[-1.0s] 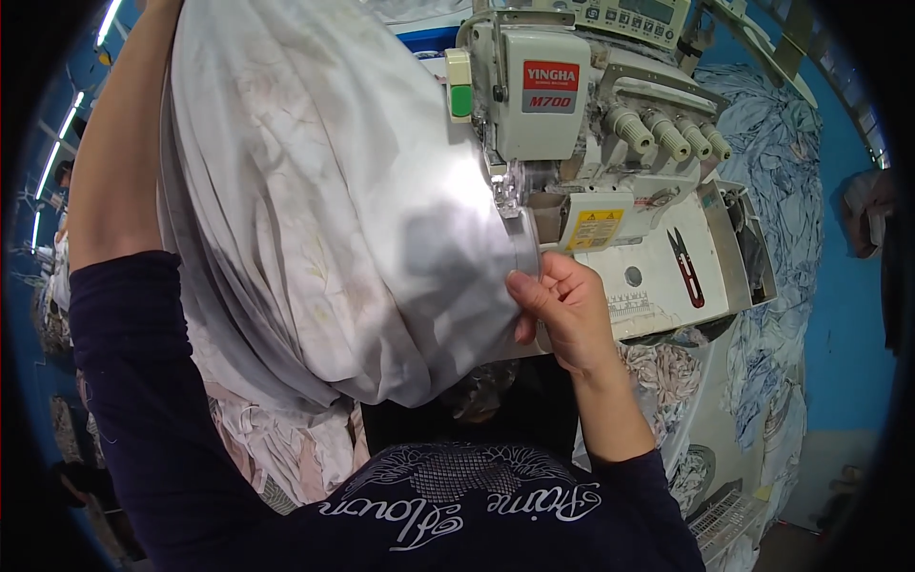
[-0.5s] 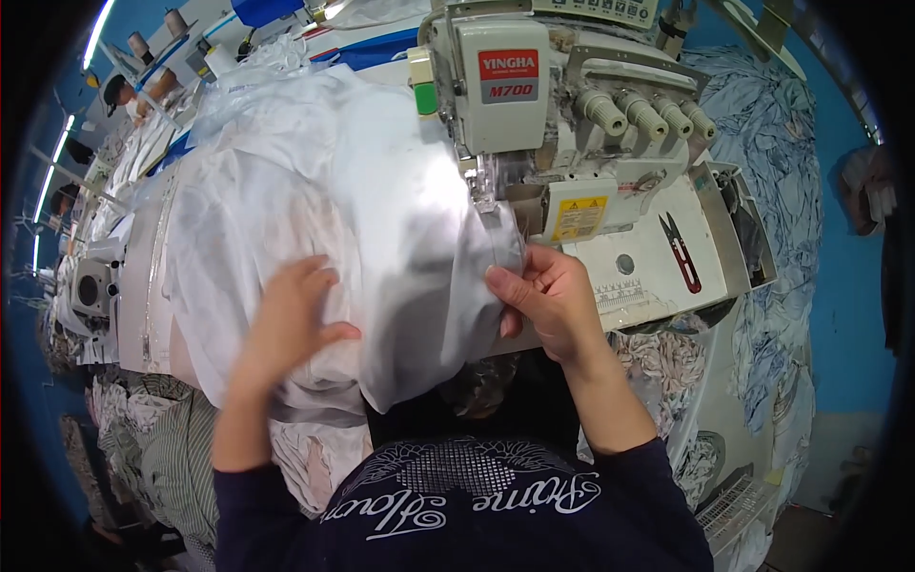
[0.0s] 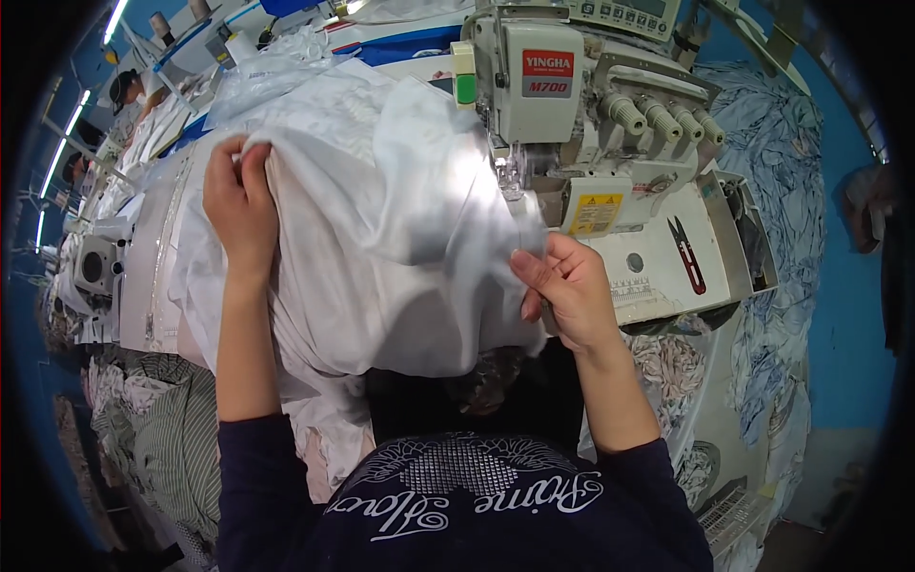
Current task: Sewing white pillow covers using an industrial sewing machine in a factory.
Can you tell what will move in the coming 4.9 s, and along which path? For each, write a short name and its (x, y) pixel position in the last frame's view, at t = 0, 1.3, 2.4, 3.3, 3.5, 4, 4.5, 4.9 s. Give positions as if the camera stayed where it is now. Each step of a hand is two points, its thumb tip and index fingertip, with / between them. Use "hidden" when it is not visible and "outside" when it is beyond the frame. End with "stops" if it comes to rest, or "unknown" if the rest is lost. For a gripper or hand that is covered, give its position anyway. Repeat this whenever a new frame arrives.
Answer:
white satin pillow cover with ties: (365, 236) (359, 199) (341, 204) (290, 222) (297, 226) (308, 241) (318, 238) (335, 236)
left hand: (258, 149)/(253, 149) (294, 24)/outside (477, 266)/(475, 250) (401, 128)/(428, 125) (382, 133)/(421, 126) (409, 236)/(444, 218) (416, 274)/(457, 249) (451, 247)/(494, 217)
right hand: (518, 258)/(514, 262) (512, 253)/(510, 264) (524, 271)/(516, 240) (401, 329)/(413, 315) (380, 324)/(392, 313) (513, 384)/(519, 353) (475, 367)/(477, 365) (638, 241)/(639, 244)

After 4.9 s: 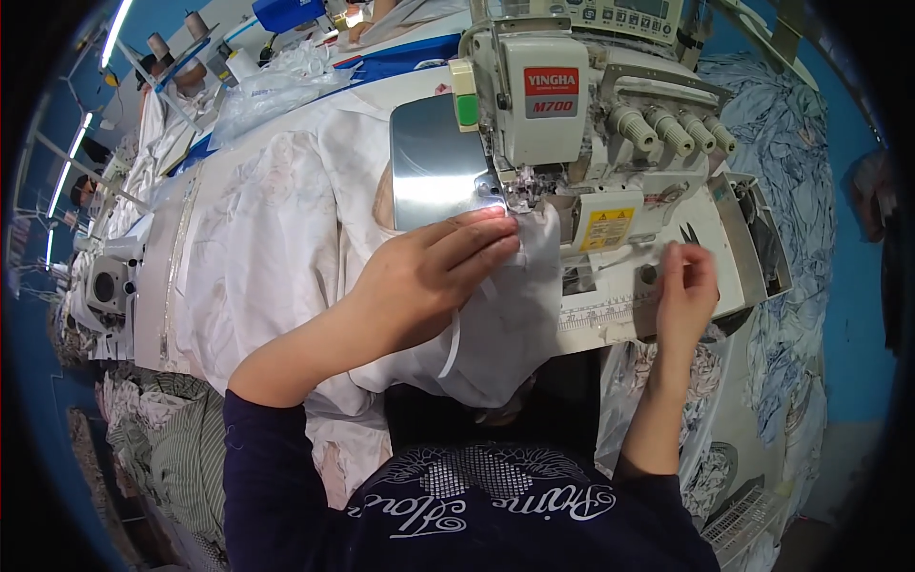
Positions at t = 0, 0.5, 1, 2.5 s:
white satin pillow cover with ties: (343, 265) (346, 269) (348, 268) (378, 273)
left hand: (461, 271)/(504, 239) (455, 276)/(508, 248) (449, 286)/(510, 256) (422, 176)/(465, 150)
right hand: (650, 252)/(652, 255) (533, 277)/(543, 241) (524, 330)/(533, 295) (530, 290)/(522, 291)

